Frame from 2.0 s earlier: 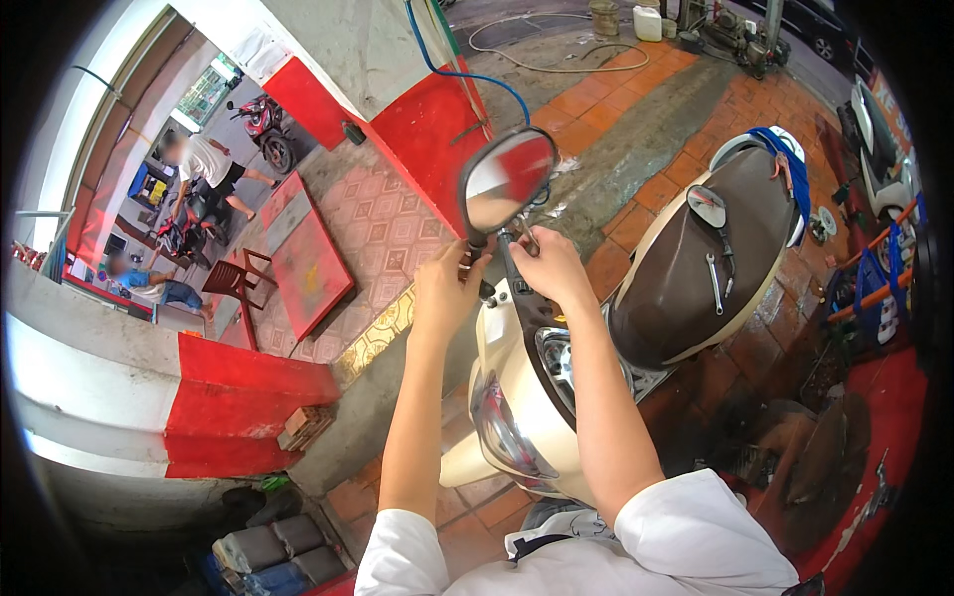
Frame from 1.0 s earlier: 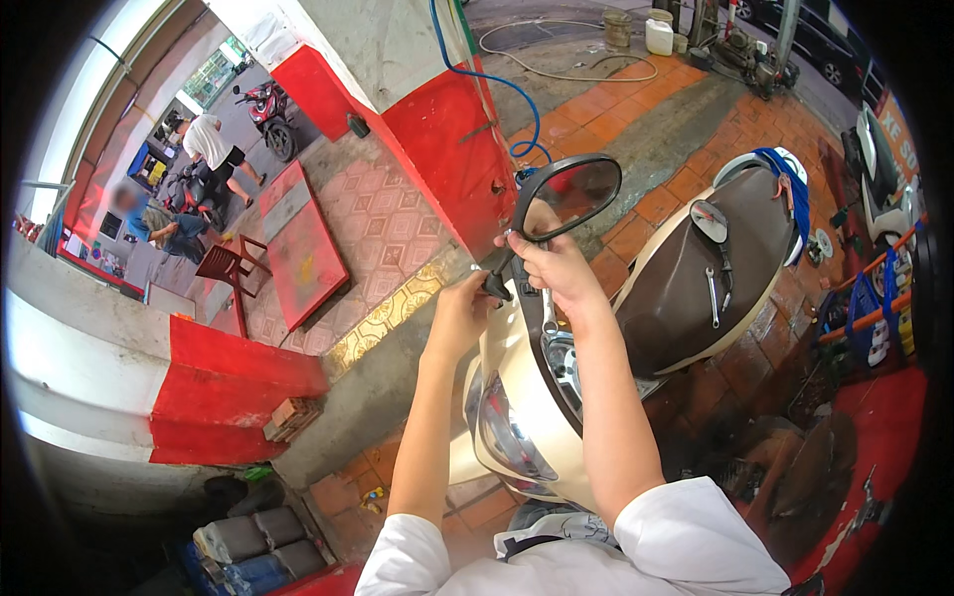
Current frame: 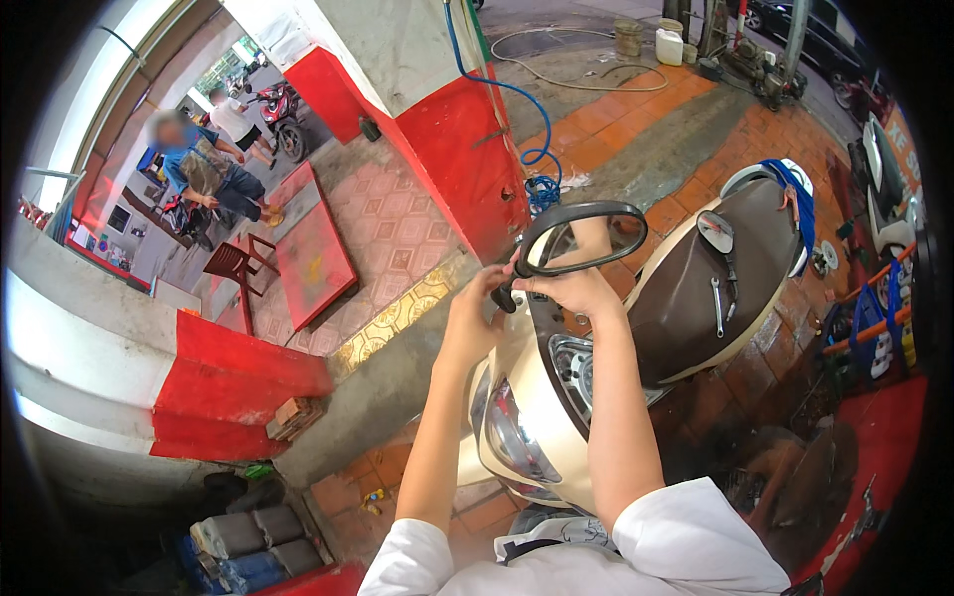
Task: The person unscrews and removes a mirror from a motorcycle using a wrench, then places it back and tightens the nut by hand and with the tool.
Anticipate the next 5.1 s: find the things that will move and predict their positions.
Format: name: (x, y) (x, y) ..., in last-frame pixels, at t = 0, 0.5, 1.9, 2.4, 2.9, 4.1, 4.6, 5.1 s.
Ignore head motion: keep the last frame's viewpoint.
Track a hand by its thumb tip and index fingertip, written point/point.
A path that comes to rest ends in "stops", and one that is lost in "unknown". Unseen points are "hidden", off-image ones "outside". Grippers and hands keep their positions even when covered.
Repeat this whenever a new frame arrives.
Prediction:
black rear-view mirror: (577, 241) (554, 330) (447, 199) (572, 229) (426, 365) (526, 177) (569, 205) (509, 359)
large silver wrench: (555, 269) (552, 230) (523, 266) (538, 260) (551, 253) (545, 256) (546, 262) (545, 248)
left hand: (502, 309)/(505, 270) (538, 312)/(525, 303) (472, 250)/(473, 242) (527, 288)/(526, 259) (468, 286)/(470, 299) (528, 229)/(514, 251) (525, 257)/(510, 243) (500, 314)/(504, 301)
right hand: (514, 288)/(516, 269) (542, 267)/(537, 249) (518, 301)/(517, 291) (549, 275)/(549, 268) (546, 275)/(545, 266) (541, 276)/(538, 263) stops

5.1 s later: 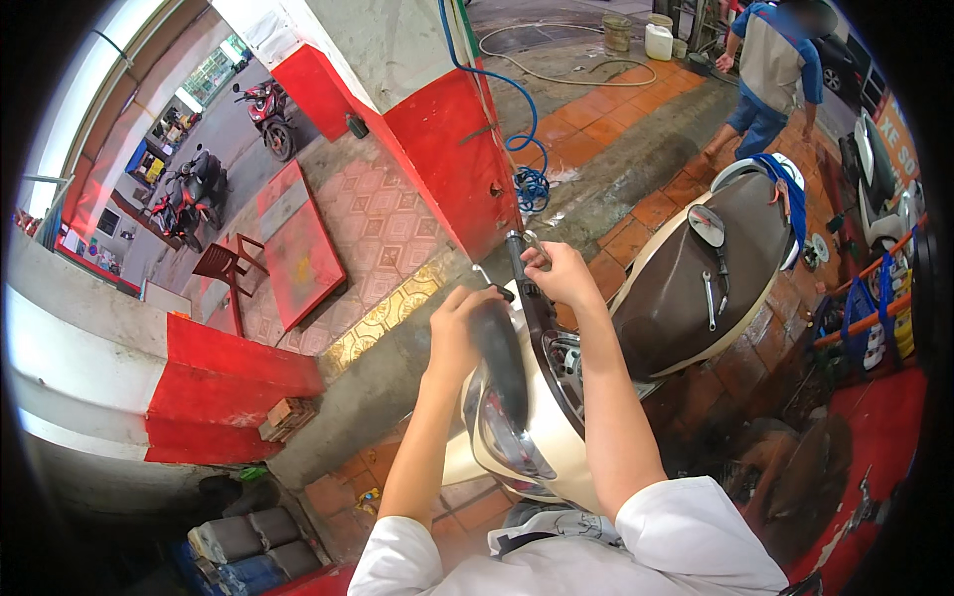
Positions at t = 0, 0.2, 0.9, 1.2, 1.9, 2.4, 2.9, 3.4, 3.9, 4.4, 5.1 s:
black rear-view mirror: (501, 358) (384, 324) (541, 188) (562, 205) (605, 232) (598, 247) (605, 300) (514, 358) (423, 227) (483, 185) (559, 195)
large silver wrench: (535, 246) (534, 251) (540, 253) (545, 301) (529, 285) (543, 231) (543, 266) (501, 294) (483, 245) (511, 238) (548, 280)
left hand: (492, 313)/(495, 300) (462, 300)/(457, 291) (492, 267)/(512, 250) (506, 275)/(516, 261) (506, 299)/(515, 280) (503, 307)/(512, 289) (494, 310)/(510, 291) (504, 303)/(510, 284) (518, 300)/(510, 293) (515, 297)/(506, 281) (503, 305)/(499, 268)
right hand: (532, 271)/(529, 259) (529, 271)/(527, 261) (526, 270)/(525, 253) (503, 263)/(508, 248) (521, 265)/(531, 249) (503, 271)/(516, 264) (503, 308)/(507, 292) (500, 303)/(484, 287) (472, 271)/(489, 261) (486, 254)/(503, 250) (521, 255)/(520, 244)

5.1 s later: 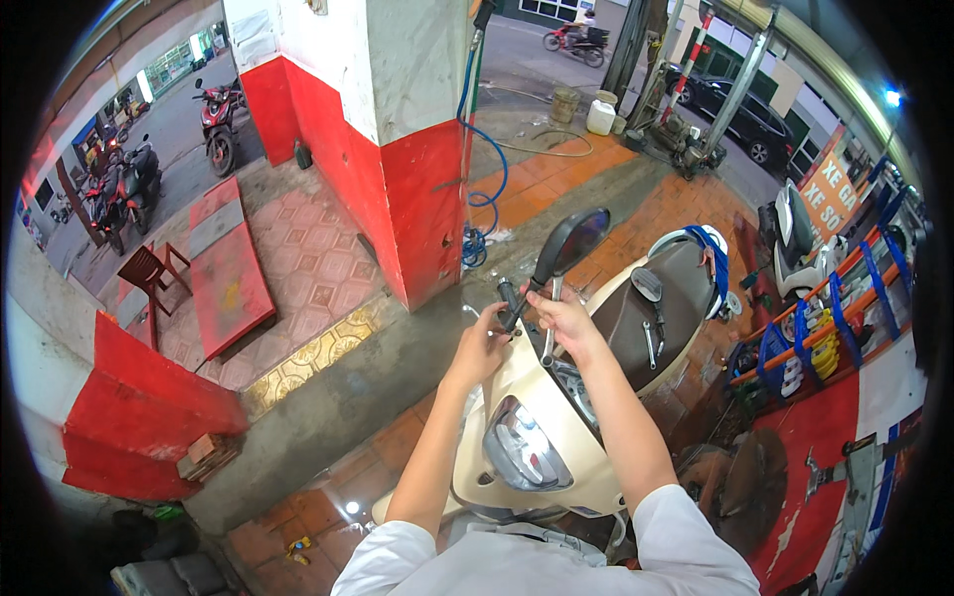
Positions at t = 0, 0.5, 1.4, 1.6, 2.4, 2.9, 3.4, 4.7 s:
black rear-view mirror: (566, 249) (588, 265) (482, 233) (558, 241) (543, 232) (446, 247) (417, 333) (572, 329)
large silver wrench: (552, 319) (578, 330) (560, 335) (556, 330) (526, 324) (520, 324) (523, 323) hidden
left hand: (504, 340)/(503, 307) (561, 320)/(546, 282) (481, 252)/(490, 270) (545, 287)/(527, 279) (534, 287)/(517, 280) (467, 280)/(464, 277) (465, 320)/(459, 315) (547, 323)/(534, 317)
right hand: (530, 296)/(527, 286) (566, 302)/(559, 297) (547, 311)/(545, 303) (544, 311)/(536, 310) (523, 326)/(523, 319) (517, 328)/(516, 325) (521, 328)/(520, 323) (526, 324)/(519, 314)

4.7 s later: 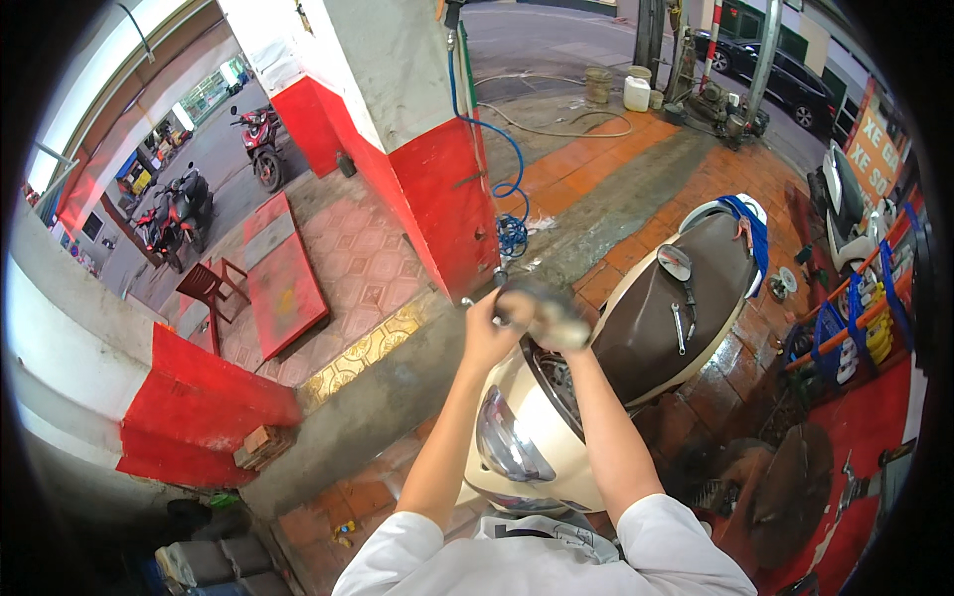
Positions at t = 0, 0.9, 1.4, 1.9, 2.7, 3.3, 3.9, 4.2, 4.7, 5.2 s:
black rear-view mirror: (540, 313) (541, 318) (450, 232) (389, 322) (399, 276) (439, 239) (449, 233) stops
large silver wrench: hidden hidden (517, 313) (521, 312) (520, 313) (539, 328) (490, 351) (457, 355) (472, 355) (474, 343)
left hand: (527, 309)/(515, 304) (522, 315)/(513, 311) (461, 264)/(472, 270) (441, 308)/(444, 308) (437, 293)/(436, 296) (462, 293)/(476, 298) (485, 371)/(499, 369) (444, 365)/(442, 376) (469, 366)/(463, 378) (469, 350)/(468, 357)
right hand: (516, 310)/(513, 301) (520, 315)/(522, 309) (515, 318)/(521, 310) (519, 319)/(524, 313) (519, 321)/(525, 315) (531, 313)/(524, 314) (489, 345)/(478, 336) (526, 311)/(532, 295) (523, 310)/(522, 301) (506, 333)/(510, 309)

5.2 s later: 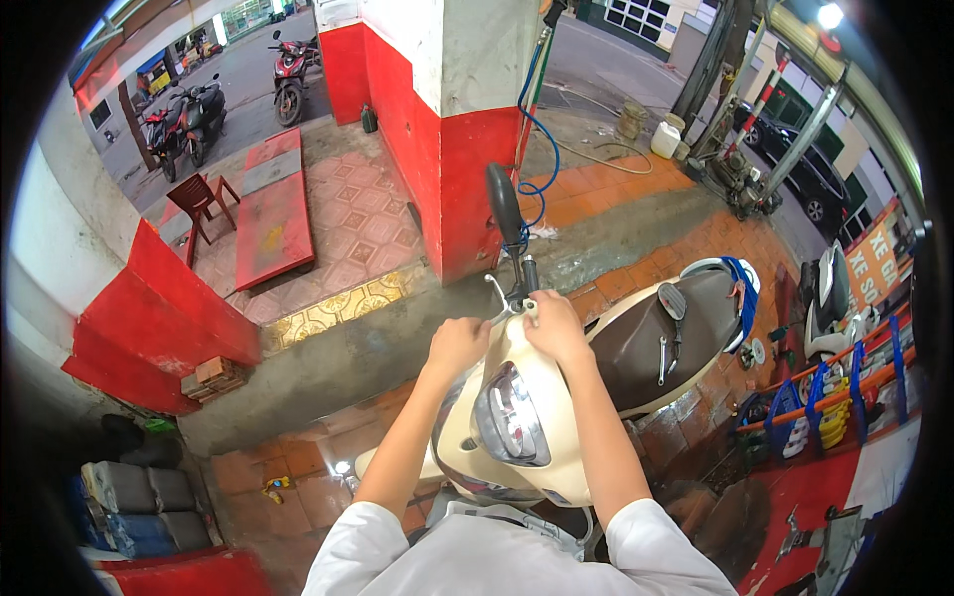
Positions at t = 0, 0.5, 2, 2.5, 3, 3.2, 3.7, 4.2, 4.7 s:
black rear-view mirror: (674, 304) (674, 304) (674, 304) (674, 304) (674, 304) (674, 304) (674, 304) (669, 305) (722, 289)
large silver wrench: (493, 320) (500, 320) (481, 316) (504, 295) (694, 368) (716, 392) (680, 353) (666, 341) (713, 357)
left hand: (489, 325)/(482, 332) (492, 345)/(482, 342) (473, 330)/(468, 328) (494, 318)/(503, 329) (665, 400)/(663, 391) (668, 418)/(662, 413) (631, 397)/(624, 394) (626, 393)/(619, 392) (654, 380)/(649, 376)
right hand: (528, 318)/(535, 297) (548, 267)/(566, 262) (508, 287)/(520, 280) (539, 316)/(536, 282) (684, 383)/(676, 389) (704, 401)/(697, 415) (676, 357)/(681, 361) (669, 352)/(671, 351) (704, 362)/(704, 367)

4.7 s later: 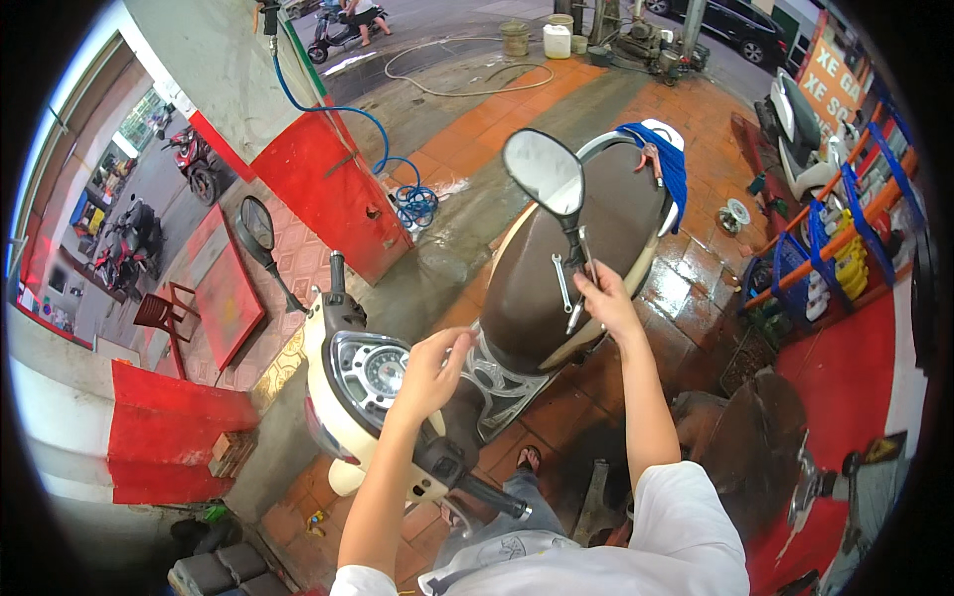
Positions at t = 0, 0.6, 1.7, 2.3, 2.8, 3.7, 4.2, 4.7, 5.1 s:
black rear-view mirror: (546, 176) (342, 437) (334, 518) (330, 401) (468, 406) (461, 566) (330, 408) (531, 482) (437, 554)
large silver wrench: (589, 265) (465, 491) (442, 471) (437, 466) (499, 461) (502, 525) (389, 454) (504, 511) (504, 511)
left hand: (465, 338)/(471, 331) (433, 498)/(442, 479) (398, 501)/(394, 499) (382, 461)/(372, 438) (449, 473)/(444, 442) (429, 482)/(432, 469) (436, 473)/(431, 462) (436, 481)/(436, 467) (429, 484)/(434, 469)
right hand: (576, 276)/(580, 283) (454, 506)/(465, 493) (429, 480)/(429, 468) (423, 477)/(429, 467) (483, 472)/(478, 461) (450, 532)/(452, 527) (368, 471)/(385, 450) (468, 494)/(486, 474) (438, 515)/(439, 509)

